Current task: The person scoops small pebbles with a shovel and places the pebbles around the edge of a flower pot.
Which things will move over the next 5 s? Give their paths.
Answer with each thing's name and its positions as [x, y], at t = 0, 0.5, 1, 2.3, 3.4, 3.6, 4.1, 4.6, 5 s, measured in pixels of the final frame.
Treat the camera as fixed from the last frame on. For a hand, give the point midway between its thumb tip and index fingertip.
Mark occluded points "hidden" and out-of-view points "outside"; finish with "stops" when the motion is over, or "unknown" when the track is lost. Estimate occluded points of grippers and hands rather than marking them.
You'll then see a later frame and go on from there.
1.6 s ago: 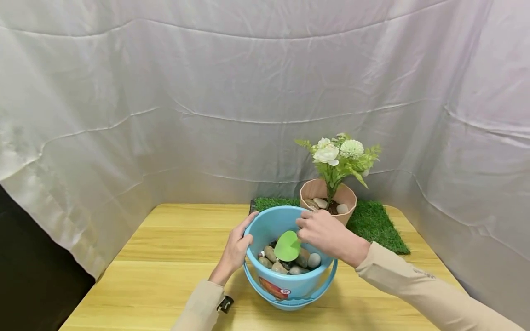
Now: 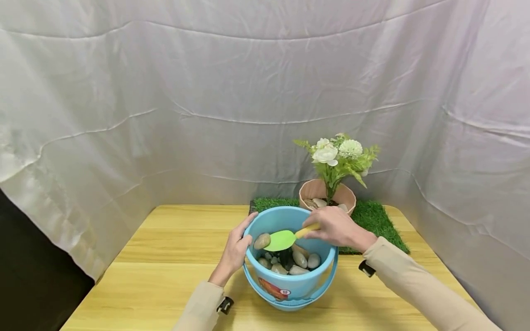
green shovel with yellow handle: [289, 238] [292, 231] [291, 231] [294, 232] [319, 217] [325, 211] [344, 204] [356, 201] [359, 198]
rounded tan pebble: [263, 241] [264, 231] [263, 228] [266, 230] [290, 211] [297, 205] [318, 196] [331, 195] [332, 196]
right hand: [304, 236] [310, 229] [310, 231] [314, 230] [341, 218] [348, 214] [367, 208] [377, 205] [378, 202]

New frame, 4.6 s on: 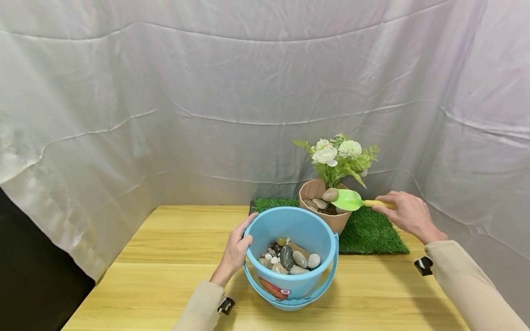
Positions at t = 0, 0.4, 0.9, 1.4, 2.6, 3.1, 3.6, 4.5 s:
green shovel with yellow handle: [355, 201] [358, 199] [355, 199] [350, 202] [317, 212] [308, 230] [307, 246] [304, 252]
right hand: [377, 205] [378, 202] [378, 203] [372, 209] [342, 222] [330, 237] [326, 245] [316, 243]

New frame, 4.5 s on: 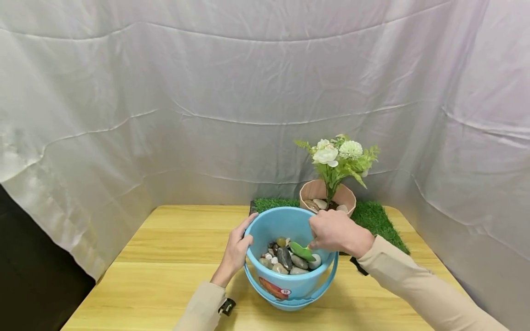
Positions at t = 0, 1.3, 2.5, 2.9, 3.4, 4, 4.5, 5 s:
green shovel with yellow handle: [305, 252] [299, 251] [303, 248] [304, 243] [302, 234] [301, 228] stops
long flat brown pebble: hidden [298, 245] [296, 241] [293, 236] [284, 230] [277, 224] stops
right hand: [317, 243] [313, 244] [317, 245] [321, 242] [322, 240] [320, 231] stops

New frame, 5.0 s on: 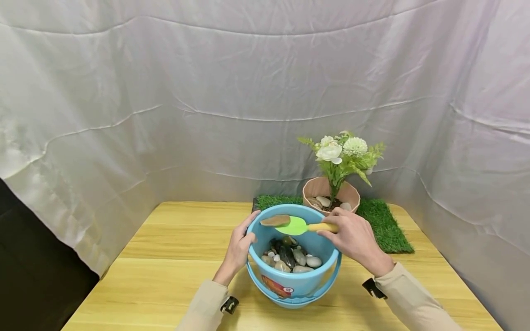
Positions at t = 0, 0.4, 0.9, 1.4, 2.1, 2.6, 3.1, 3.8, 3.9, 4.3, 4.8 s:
green shovel with yellow handle: [300, 226] [301, 226] [312, 220] [334, 209] [360, 205] [359, 199] [357, 200] [341, 204] [339, 202] [329, 203] [314, 211]
long flat brown pebble: [276, 221] [277, 219] [287, 212] [309, 199] [336, 197] [332, 211] [332, 211] hidden hidden hidden hidden
right hand: [321, 230] [323, 228] [335, 224] [360, 215] [380, 211] [381, 205] [379, 207] [364, 210] [362, 210] [352, 213] [338, 222]

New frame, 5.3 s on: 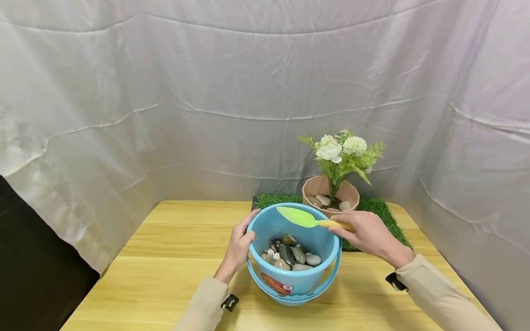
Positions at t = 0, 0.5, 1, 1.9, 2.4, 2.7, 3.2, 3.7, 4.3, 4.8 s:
green shovel with yellow handle: [308, 220] [308, 226] [310, 244] [310, 253] [306, 248] [305, 249] [298, 245] [290, 241] [294, 230] [296, 227]
dark gray oblong pebble: [287, 254] [287, 254] [287, 254] [287, 254] [287, 254] [287, 254] [275, 248] [270, 243] [269, 228] [272, 222]
right hand: [331, 227] [330, 232] [331, 242] [329, 243] [327, 239] [323, 243] [316, 243] [312, 240] [316, 233] [317, 231]

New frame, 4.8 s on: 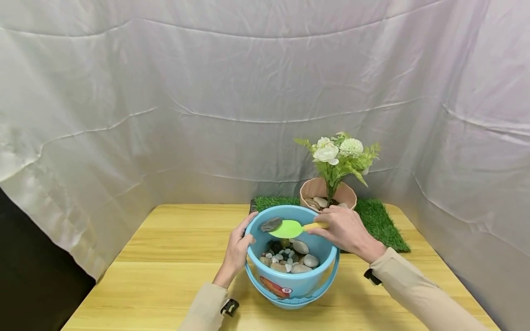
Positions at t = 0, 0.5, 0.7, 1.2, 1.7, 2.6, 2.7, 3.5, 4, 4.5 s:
green shovel with yellow handle: [295, 229] [295, 229] [295, 228] [295, 229] [296, 229] [303, 224] [307, 224] [324, 215] [337, 202] [351, 201]
dark gray oblong pebble: [271, 224] [271, 224] [271, 223] [271, 224] [271, 222] [280, 217] [283, 217] [300, 207] [320, 197] [336, 195]
right hand: [316, 233] [314, 231] [313, 231] [312, 231] [313, 231] [323, 227] [326, 227] [345, 219] [355, 206] [366, 203]

